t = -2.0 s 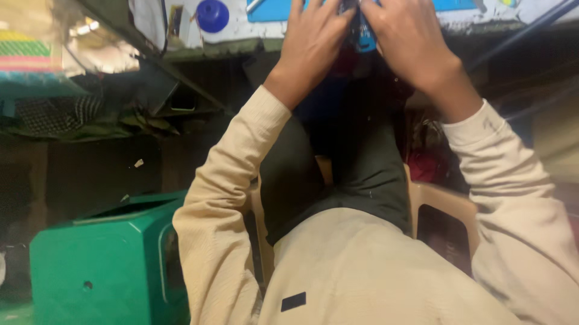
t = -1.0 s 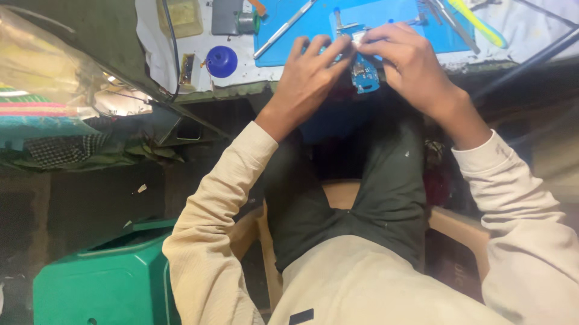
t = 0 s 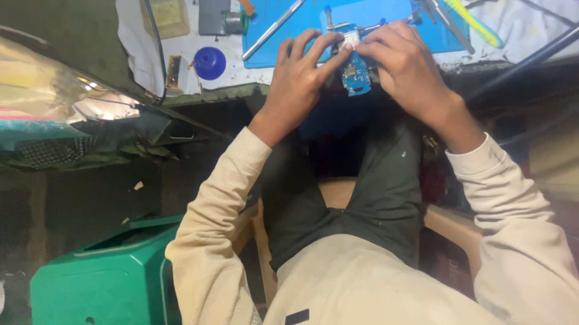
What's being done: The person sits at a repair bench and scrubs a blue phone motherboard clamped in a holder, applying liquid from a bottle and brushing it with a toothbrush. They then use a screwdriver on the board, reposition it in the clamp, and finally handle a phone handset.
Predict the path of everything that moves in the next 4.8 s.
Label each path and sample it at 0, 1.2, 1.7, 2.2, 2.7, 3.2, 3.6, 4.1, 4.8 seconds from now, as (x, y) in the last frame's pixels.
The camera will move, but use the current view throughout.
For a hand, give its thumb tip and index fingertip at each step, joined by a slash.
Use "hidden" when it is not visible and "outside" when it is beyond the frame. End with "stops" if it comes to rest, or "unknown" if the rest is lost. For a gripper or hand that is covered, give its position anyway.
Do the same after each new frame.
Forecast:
blue phone motherboard: (355, 68) (353, 55) (355, 53) (358, 52) (362, 52) (364, 4) outside (291, 51) (294, 113)
left hand: (318, 71)/(348, 45) (323, 48)/(319, 22) (330, 46)/(326, 20) (348, 82)/(337, 6) (355, 71)/(358, 17) (340, 15)/(339, 8) (323, 4)/outside (290, 71)/(294, 61) (276, 114)/(325, 101)
right hand: (378, 62)/(364, 52) (387, 19)/(391, 19) (417, 5)/(398, 3) (369, 33)/(367, 18) (367, 35)/(365, 20) (369, 35)/(375, 3) (370, 26)/(371, 16) (349, 78)/(351, 57) (410, 134)/(406, 126)

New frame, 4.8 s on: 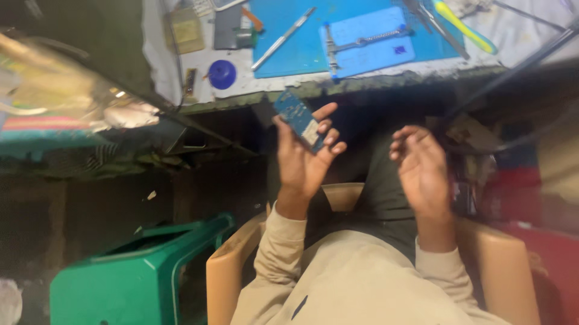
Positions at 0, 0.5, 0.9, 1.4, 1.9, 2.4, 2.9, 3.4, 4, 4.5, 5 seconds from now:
blue phone motherboard: (300, 120) (286, 166) (289, 158) (321, 153) (355, 143) (353, 131) (356, 133) (347, 129) (353, 124) (346, 135) (338, 143)
left hand: (283, 121)/(330, 109) (300, 167)/(315, 159) (303, 160)/(315, 150) (333, 170)/(339, 156) (362, 165)/(364, 153) (350, 151)/(356, 141) (350, 149)/(352, 143) (347, 149)/(350, 137) (345, 145)/(352, 135) (344, 142)/(344, 134) (342, 151)/(341, 141)

